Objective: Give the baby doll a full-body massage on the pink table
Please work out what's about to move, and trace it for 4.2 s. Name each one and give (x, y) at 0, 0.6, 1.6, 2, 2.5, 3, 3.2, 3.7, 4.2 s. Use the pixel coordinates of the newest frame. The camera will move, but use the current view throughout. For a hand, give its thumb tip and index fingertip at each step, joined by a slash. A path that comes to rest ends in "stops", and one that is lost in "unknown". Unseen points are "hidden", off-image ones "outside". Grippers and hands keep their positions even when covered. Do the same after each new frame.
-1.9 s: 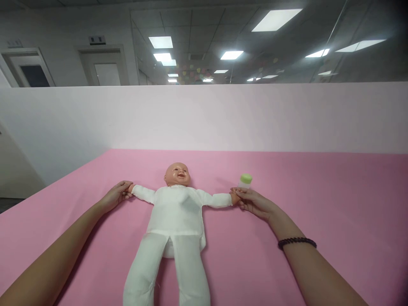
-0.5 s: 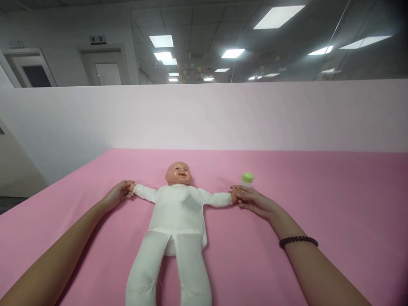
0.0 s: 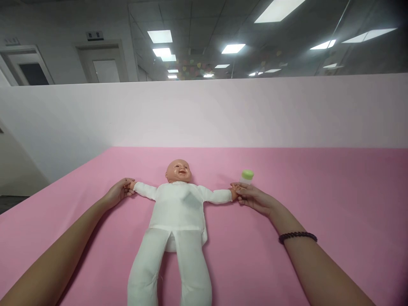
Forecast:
left hand: (131, 181)/(134, 182) (131, 182)/(134, 182) (136, 182)/(138, 179) (142, 178)/(140, 177) (152, 182)/(148, 173) (153, 184)/(151, 174) (153, 185)/(154, 177) (151, 181)/(146, 172) (144, 196)/(147, 184)
right hand: (236, 190)/(232, 185) (236, 190)/(231, 185) (231, 183)/(229, 177) (223, 176)/(223, 177) (215, 185)/(217, 170) (208, 185)/(211, 175) (208, 186)/(210, 177) (213, 181)/(214, 176) (224, 192)/(217, 179)

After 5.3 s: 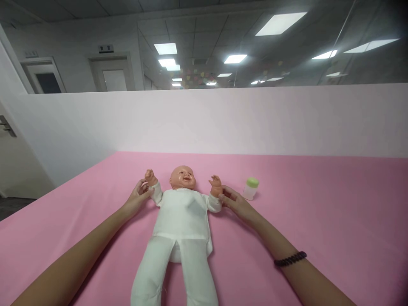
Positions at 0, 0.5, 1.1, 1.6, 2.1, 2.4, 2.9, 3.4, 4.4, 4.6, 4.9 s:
left hand: (152, 189)/(151, 181) (154, 185)/(148, 176) (159, 189)/(162, 185) (155, 188)/(151, 181) (151, 202)/(155, 189) (150, 220)/(152, 216) (149, 216)/(154, 209) (154, 186)/(143, 176) (157, 191)/(159, 196) (157, 190)/(160, 186) (153, 183)/(156, 178)
right hand: (219, 194)/(212, 189) (222, 184)/(216, 182) (217, 190)/(214, 192) (220, 186)/(217, 184) (225, 212)/(217, 196) (232, 237)/(216, 223) (227, 235)/(214, 219) (216, 187)/(222, 189) (212, 193)/(210, 189) (214, 190)/(214, 186) (220, 183)/(214, 184)

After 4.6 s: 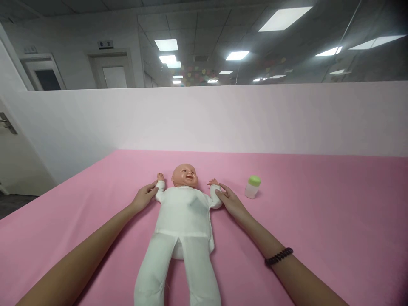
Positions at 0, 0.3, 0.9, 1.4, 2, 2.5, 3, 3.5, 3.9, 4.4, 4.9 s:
left hand: (159, 187)/(161, 183) (155, 181)/(157, 176) (152, 210)/(156, 197) (147, 218)/(158, 214) (157, 184)/(153, 177) (160, 185)/(159, 177) (160, 186)/(160, 180) (161, 187)/(163, 191) (160, 184)/(160, 182) (156, 184)/(157, 182) (154, 188)/(155, 179)
right hand: (215, 188)/(215, 184) (222, 181)/(215, 182) (230, 221)/(219, 208) (227, 236)/(214, 231) (220, 183)/(219, 182) (215, 185)/(215, 179) (212, 190)/(217, 183) (211, 190)/(217, 183) (217, 183)/(216, 180) (224, 186)/(219, 176) (224, 192)/(219, 176)

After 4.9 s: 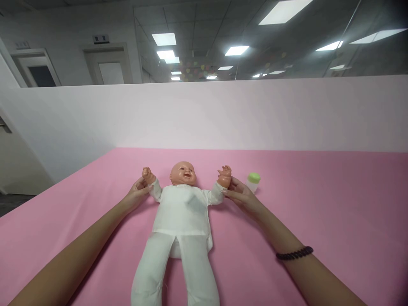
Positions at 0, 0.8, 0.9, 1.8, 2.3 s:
left hand: (152, 186)/(153, 178) (135, 188)/(138, 181) (133, 189)/(136, 183) (127, 192)/(131, 191) (129, 192)/(131, 192)
right hand: (222, 189)/(218, 173) (239, 191)/(236, 188) (239, 191)/(236, 189) (247, 198)/(243, 196) (250, 203)/(245, 200)

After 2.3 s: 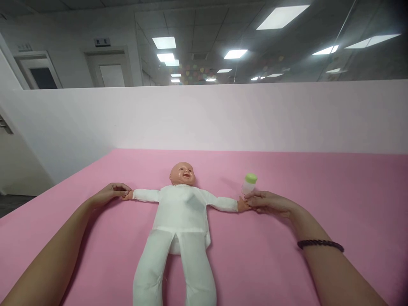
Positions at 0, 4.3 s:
left hand: (129, 192)/(132, 193) (145, 276)/(138, 251)
right hand: (248, 203)/(244, 200) (202, 204)/(198, 192)

